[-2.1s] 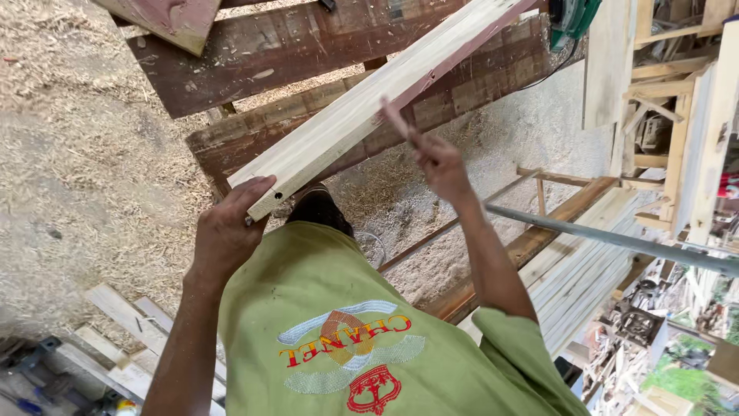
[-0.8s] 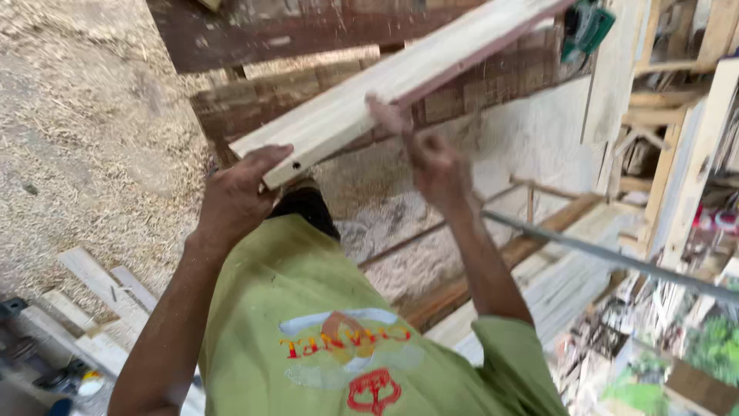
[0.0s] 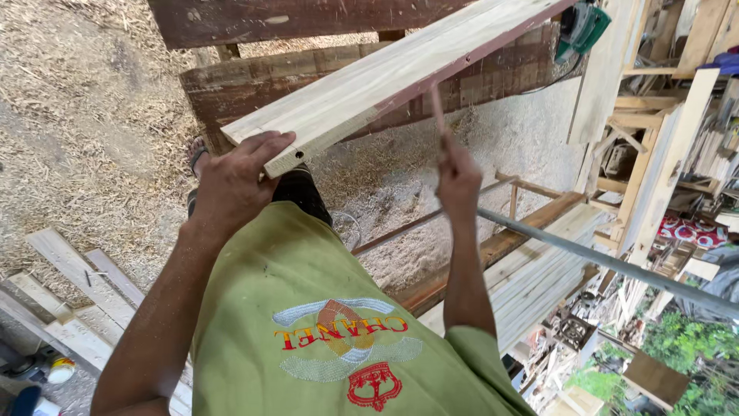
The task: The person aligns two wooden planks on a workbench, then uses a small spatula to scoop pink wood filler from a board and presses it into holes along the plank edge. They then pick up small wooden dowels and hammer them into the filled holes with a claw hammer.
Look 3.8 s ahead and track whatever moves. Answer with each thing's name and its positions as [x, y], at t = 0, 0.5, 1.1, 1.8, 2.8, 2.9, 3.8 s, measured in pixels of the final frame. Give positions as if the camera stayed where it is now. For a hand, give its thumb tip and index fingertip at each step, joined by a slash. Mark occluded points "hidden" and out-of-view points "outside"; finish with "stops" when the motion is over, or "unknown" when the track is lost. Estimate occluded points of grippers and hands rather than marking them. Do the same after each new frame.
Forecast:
small wooden spatula: [440, 118] [462, 44] outside outside [401, 127] [377, 126] [349, 144]
wide plank with pink-coated edge: [398, 72] [401, 72] [398, 40] [398, 29] [408, 60] [405, 62] [400, 62]
left hand: [278, 178]/[292, 138] [270, 184]/[293, 146] [271, 190]/[279, 142] [265, 180]/[272, 133] [268, 168]/[279, 134] [269, 167]/[281, 133] [266, 162]/[282, 128]
right hand: [420, 159]/[418, 138] [471, 80]/[461, 46] outside outside [392, 172]/[391, 148] [382, 173]/[376, 148] [361, 181]/[348, 157]

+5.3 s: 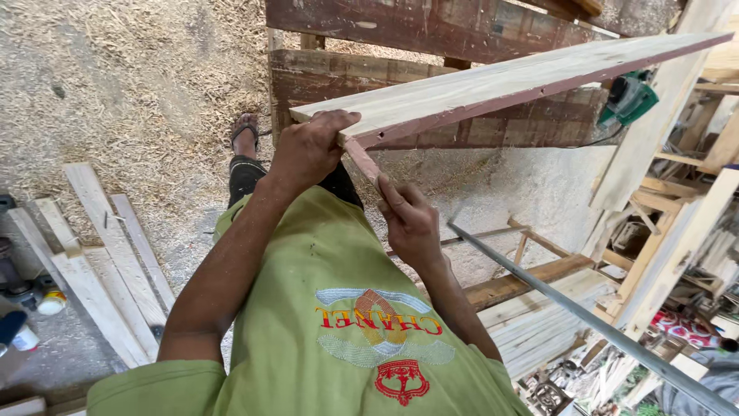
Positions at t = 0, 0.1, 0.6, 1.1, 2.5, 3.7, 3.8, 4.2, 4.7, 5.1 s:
small wooden spatula: [368, 166] [373, 158] [335, 184] outside outside stops
wide plank with pink-coated edge: [497, 88] [499, 87] [511, 80] [543, 73] [600, 53] stops
left hand: [343, 138]/[355, 115] [344, 140]/[355, 117] [341, 147]/[352, 120] [340, 152]/[345, 118] [249, 189]/[218, 160] [508, 167]/[504, 164] [533, 148]/[530, 144] [631, 86]/[637, 72] [686, 57]/[703, 29] [676, 48]/[693, 24]
right hand: [384, 195]/[385, 168] [384, 192]/[388, 168] [376, 209]/[366, 183] outside [575, 238]/[577, 232] [510, 250]/[503, 248] [510, 240]/[503, 240] [563, 213]/[558, 212] [590, 181]/[583, 179] [597, 173]/[588, 175]

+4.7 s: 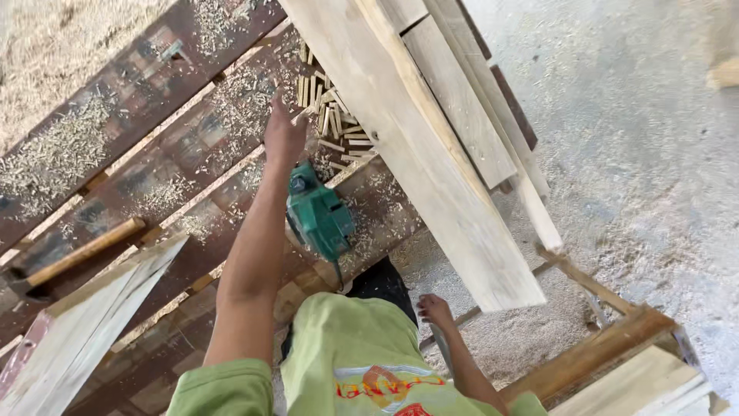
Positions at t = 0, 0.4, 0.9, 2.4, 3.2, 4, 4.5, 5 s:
claw hammer with wooden handle: [78, 255] [78, 255] [78, 255] [78, 255] outside [189, 331] [182, 316] [218, 307]
handful of small wooden dowels: [307, 90] [303, 85] [271, 114] outside outside [38, 297] [41, 291] [20, 305]
left hand: [315, 102]/[276, 62] [318, 80]/[297, 35] [282, 109]/[270, 84] outside outside [29, 315]/[34, 312] [31, 310]/[36, 307] [12, 323]/[20, 323]
right hand: [413, 296]/[406, 294] [421, 275]/[417, 279] [417, 248]/[412, 250] outside/[78, 412] outside [164, 379]/[190, 346] [168, 364]/[193, 332] [197, 349]/[220, 316]

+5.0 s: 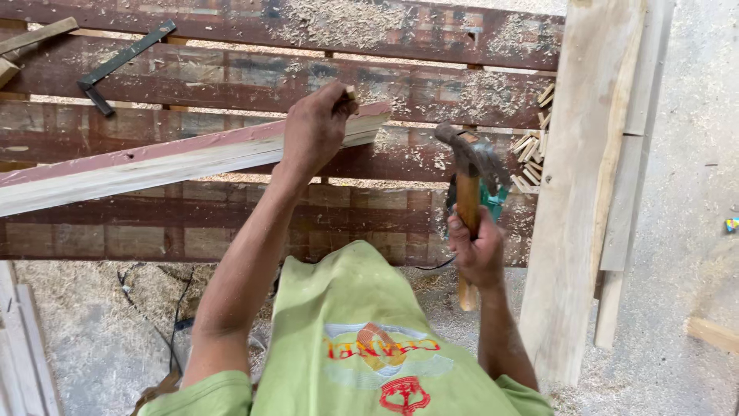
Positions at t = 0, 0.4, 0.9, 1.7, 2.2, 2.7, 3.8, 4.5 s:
claw hammer with wooden handle: [468, 202] [455, 240] [462, 372] [592, 378] [586, 381] [449, 360] [361, 258] [473, 291]
long bare plank with drilled holes: [580, 168] [580, 168] [580, 168] [580, 168] [560, 218] [495, 185] [433, 158] [406, 174]
handful of small wooden dowels: [348, 95] [346, 184] [374, 293] [431, 306] [492, 357] [377, 291] [304, 284] [325, 250]
left hand: [352, 101]/[346, 105] [352, 188]/[349, 186] [379, 297]/[376, 296] [437, 306]/[432, 305] [503, 341]/[501, 345] [387, 292]/[382, 283] [310, 283]/[303, 275] [330, 247]/[324, 245]
right hand: [455, 216]/[456, 210] [434, 243]/[438, 239] [451, 353]/[451, 357] [565, 361]/[574, 360] [563, 368]/[564, 376] [435, 377]/[435, 359] [331, 253]/[351, 253] [448, 282]/[457, 273]

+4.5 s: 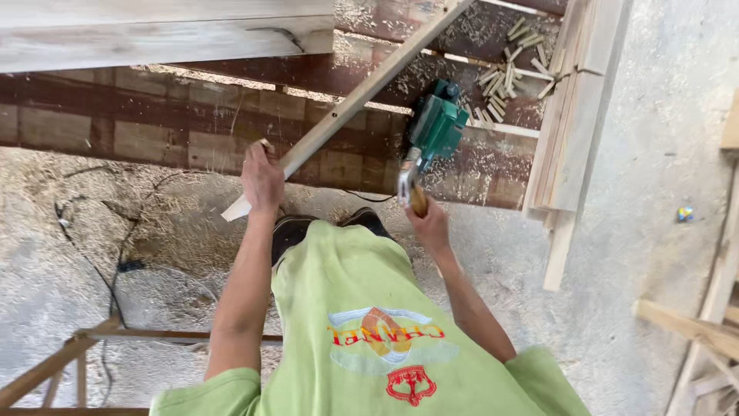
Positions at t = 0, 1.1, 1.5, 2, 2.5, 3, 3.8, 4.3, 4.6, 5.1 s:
claw hammer with wooden handle: [417, 202] [336, 277] [321, 240] [305, 221] [323, 229] [343, 267] [317, 264] [314, 254] [319, 265] [424, 201]
long bare plank with drilled holes: [364, 92] [370, 124] [352, 117] [322, 142] [317, 153] [315, 154] [321, 156] [330, 153] [337, 138] [359, 83]
handful of small wooden dowels: [264, 146] [293, 162] [293, 183] [278, 204] [290, 205] [294, 209] [298, 215] [302, 216] [305, 189] [310, 135]
left hand: [270, 143]/[263, 140] [298, 163]/[298, 155] [301, 177]/[304, 168] [281, 202]/[285, 200] [288, 209]/[296, 201] [293, 213]/[297, 206] [299, 218]/[302, 207] [307, 231]/[301, 200] [306, 230]/[301, 201] [314, 130]/[318, 124]
right hand: [394, 195]/[405, 191] [314, 249]/[316, 252] [309, 229]/[322, 236] [287, 203]/[296, 203] [311, 221]/[326, 223] [321, 268]/[331, 262] [303, 272]/[314, 279] [298, 267]/[313, 268] [319, 261]/[334, 265] [406, 214]/[415, 211]

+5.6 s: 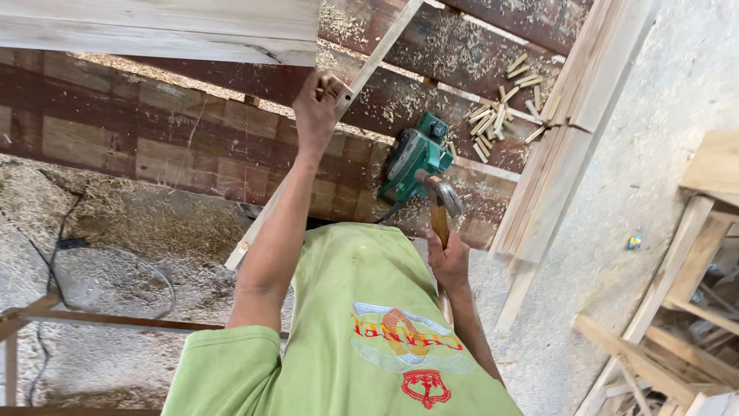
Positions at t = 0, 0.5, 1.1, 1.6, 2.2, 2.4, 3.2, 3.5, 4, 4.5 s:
claw hammer with wooden handle: [440, 225] [431, 153] [396, 138] [402, 133] [447, 159] [468, 194] [497, 126] [494, 31] [506, 2] [484, 21]
long bare plank with drilled holes: [352, 90] [359, 83] [359, 81] [362, 89] [368, 74] [373, 68] [377, 57] [367, 75] [366, 76] [357, 88]
handful of small wooden dowels: [328, 84] [346, 100] hidden hidden hidden [286, 151] outside hidden hidden hidden
left hand: [340, 79]/[338, 69] [357, 95]/[349, 86] [350, 103]/[350, 92] [343, 133]/[326, 122] [327, 155]/[313, 128] [313, 158]/[292, 140] outside outside outside [424, 25]/[409, 11]
right hand: [435, 224]/[439, 230] [416, 167]/[423, 168] [393, 141]/[405, 144] [391, 130]/[401, 129] [434, 165]/[440, 172] [450, 192]/[452, 202] [484, 122]/[479, 135] [486, 45]/[486, 60] [495, 12]/[495, 30] [483, 27]/[485, 48]

